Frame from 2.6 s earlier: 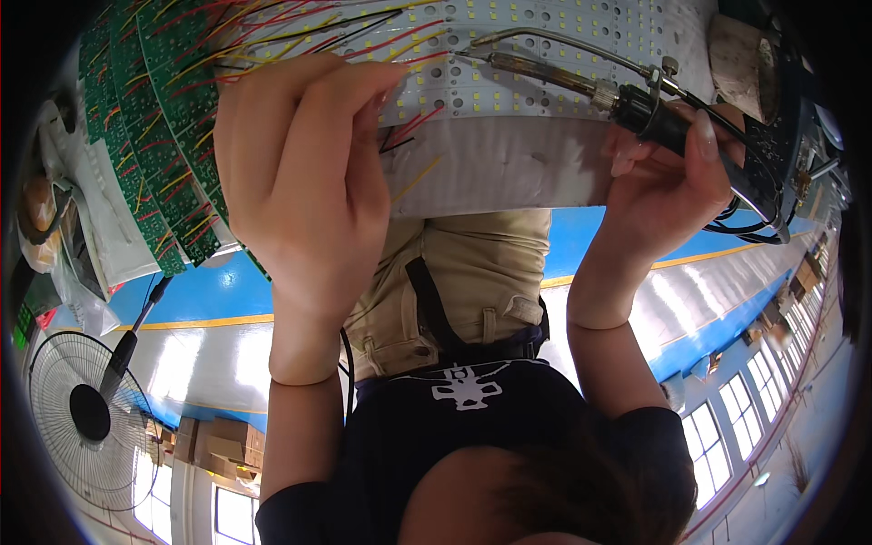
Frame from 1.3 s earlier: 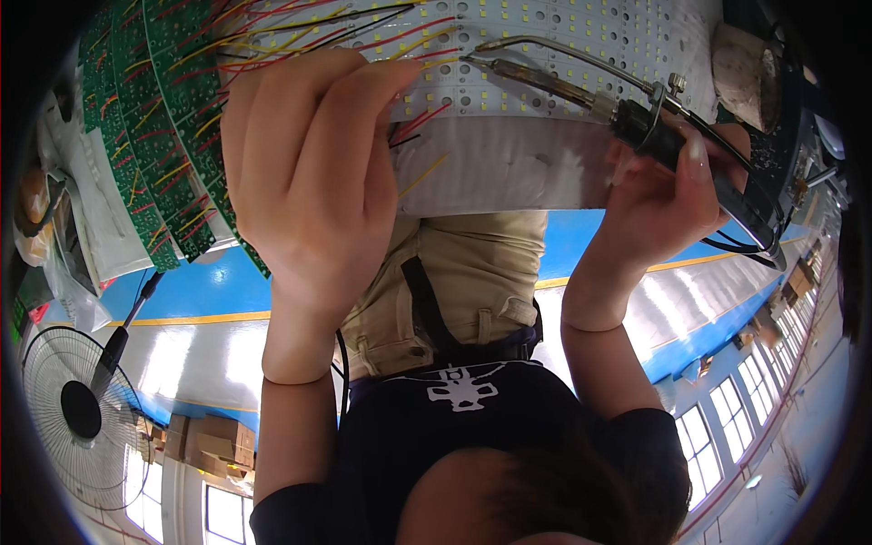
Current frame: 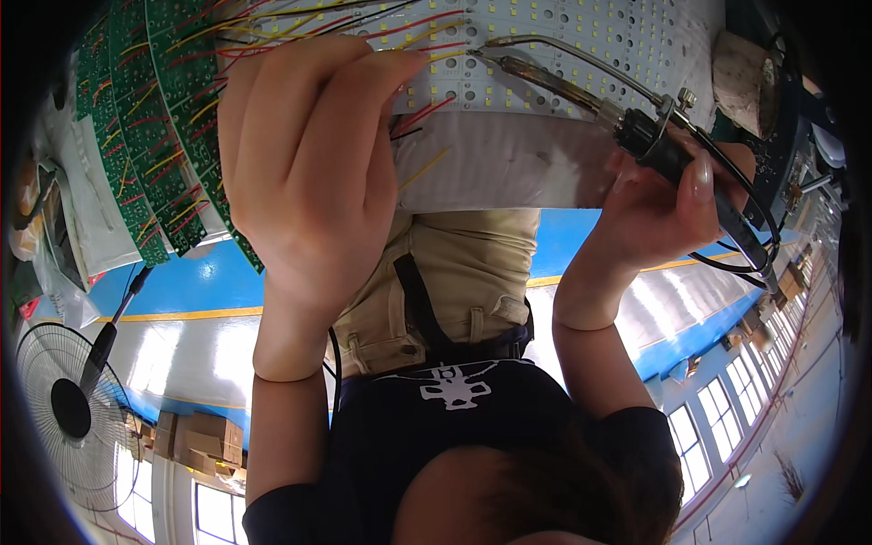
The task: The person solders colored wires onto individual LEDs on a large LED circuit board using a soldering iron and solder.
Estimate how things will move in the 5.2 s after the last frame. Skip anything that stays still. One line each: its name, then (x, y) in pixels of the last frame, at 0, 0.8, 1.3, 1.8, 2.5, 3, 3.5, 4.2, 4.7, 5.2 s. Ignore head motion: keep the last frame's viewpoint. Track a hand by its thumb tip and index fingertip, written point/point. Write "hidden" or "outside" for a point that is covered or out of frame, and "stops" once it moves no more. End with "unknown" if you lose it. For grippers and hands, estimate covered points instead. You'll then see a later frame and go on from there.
soldering iron with solder feed tube: (643, 136) (676, 110) (672, 106) (654, 98) (645, 113) (636, 123) (635, 122) (638, 133) stops
red wire: (428, 112) (428, 112) (428, 112) (379, 135) (400, 89) (412, 84) (414, 82) stops
right hand: (692, 161)/(693, 144) (725, 141)/(693, 113) (721, 136)/(699, 119) (713, 132)/(688, 107) (698, 122)/(684, 126) (688, 120)/(678, 135) (684, 120)/(678, 133) (678, 135)/(684, 141) (685, 134)/(686, 146) (691, 145)/(681, 145)

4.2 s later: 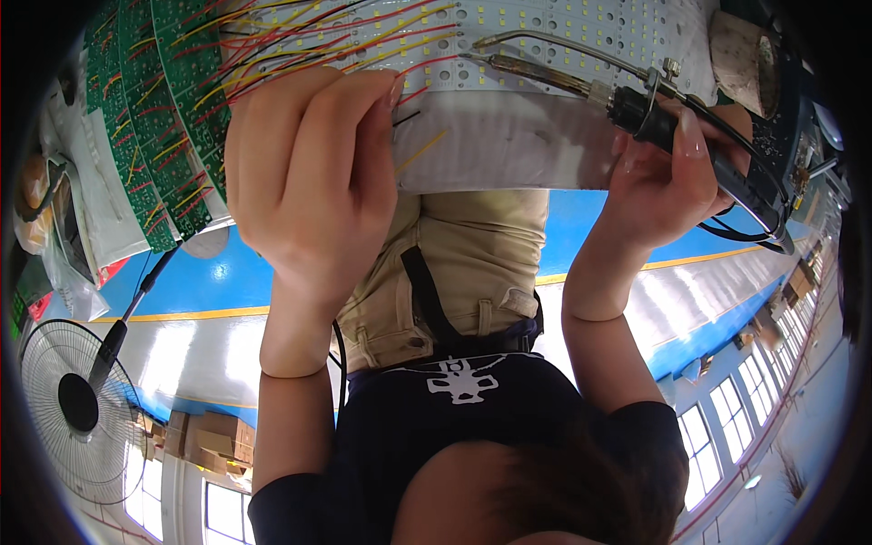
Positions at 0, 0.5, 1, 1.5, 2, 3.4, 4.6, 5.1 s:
soldering iron with solder feed tube: (636, 112) (635, 111) (638, 113) (632, 111) (634, 118) (657, 110) (648, 99) (643, 99)
red wire: (414, 67) (413, 67) (417, 67) (408, 70) hidden (365, 90) stops
yellow wire: (421, 151) (421, 151) (421, 151) (421, 151) (421, 151) (421, 151) (421, 151) (369, 193)
right hand: (677, 111)/(684, 118) (684, 109)/(686, 123) (690, 119)/(681, 121) (685, 122)/(680, 124) (685, 124)/(689, 126) (697, 121)/(701, 121) (698, 114)/(695, 112) (693, 113)/(690, 109)

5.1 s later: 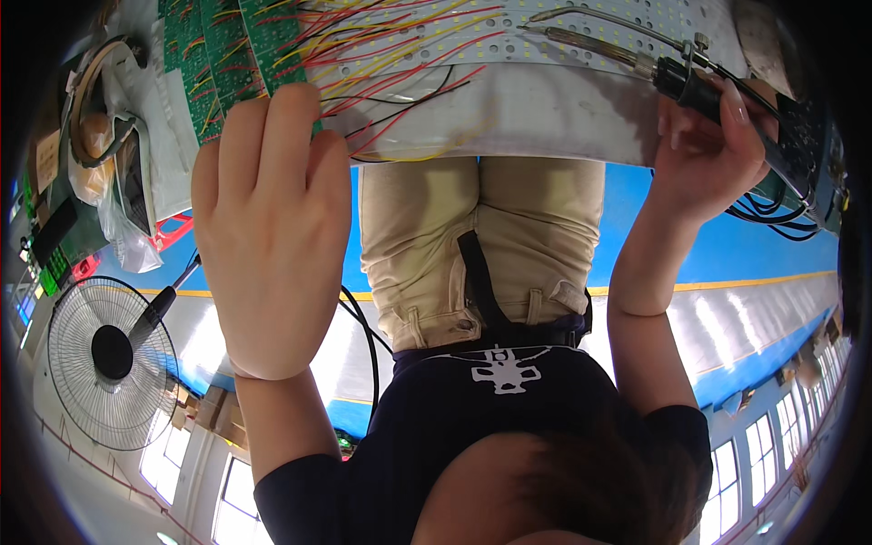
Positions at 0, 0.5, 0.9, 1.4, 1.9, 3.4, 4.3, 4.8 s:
soldering iron with solder feed tube: (677, 80) (672, 79) (667, 78) (665, 87) (671, 93) (666, 94) (672, 101) (675, 105)
yellow wire: (429, 154) (402, 105) (426, 105) (456, 65) (474, 60) (479, 59) stops
left hand: (324, 164)/(319, 151) (303, 152)/(298, 135) (355, 138)/(352, 110) (409, 113)/(435, 74) (441, 79)/(446, 61) (445, 83)/(455, 65) (440, 93)/(455, 69) (442, 94)/(455, 67)
right hand: (722, 90)/(721, 88) (716, 86)/(719, 90) (709, 83)/(707, 91) (703, 85)/(705, 95) (706, 91)/(703, 98) (711, 93)/(714, 98) (691, 93)/(705, 91) (695, 98)/(724, 98)

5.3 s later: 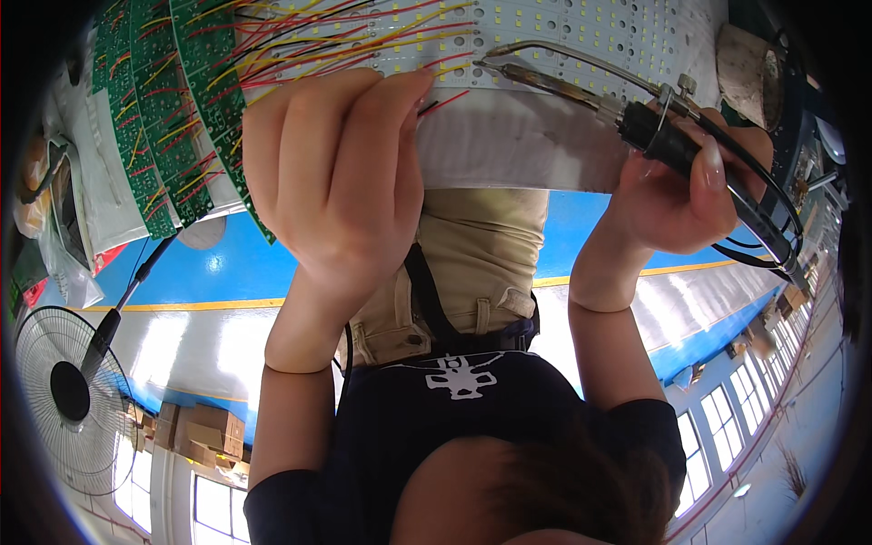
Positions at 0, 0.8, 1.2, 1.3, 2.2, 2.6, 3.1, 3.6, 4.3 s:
soldering iron with solder feed tube: (646, 128) (650, 139) (671, 124) (665, 119) (634, 110) (629, 112) (637, 112) stops
green circuit board strip with wires: (211, 79) (211, 79) (211, 79) (211, 79) (203, 32) stops
yellow wire: (442, 71) (441, 71) (407, 91) stops
right hand: (679, 129)/(703, 126) (701, 138)/(695, 124) (724, 140)/(712, 131) (716, 129)/(706, 127) (684, 116)/(673, 114) (674, 118)/(664, 108) (683, 117)/(672, 120) (682, 121)/(672, 121) (683, 121)/(682, 121)

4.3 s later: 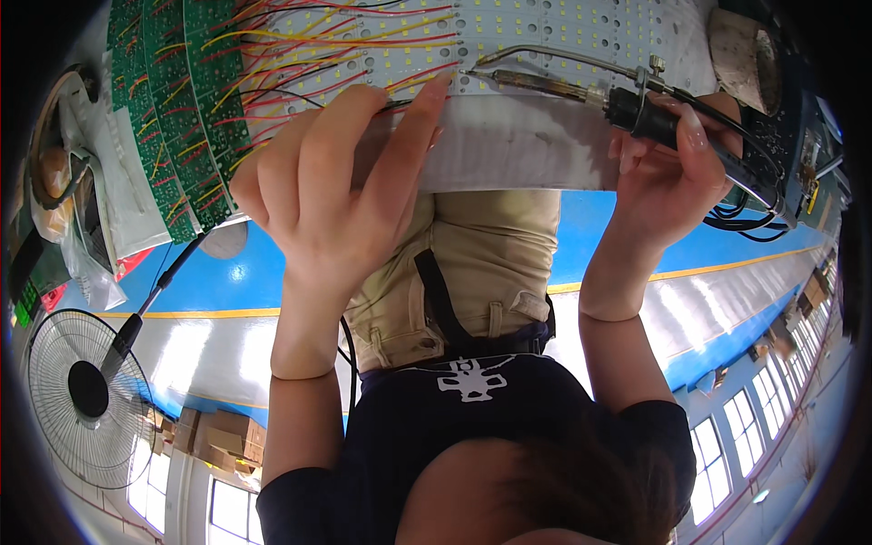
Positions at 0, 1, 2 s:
left hand: (418, 132)/(433, 88) (422, 129)/(434, 85) (292, 159)/(276, 146)
right hand: (675, 111)/(675, 112) (680, 117)/(675, 113) (696, 115)/(691, 113)

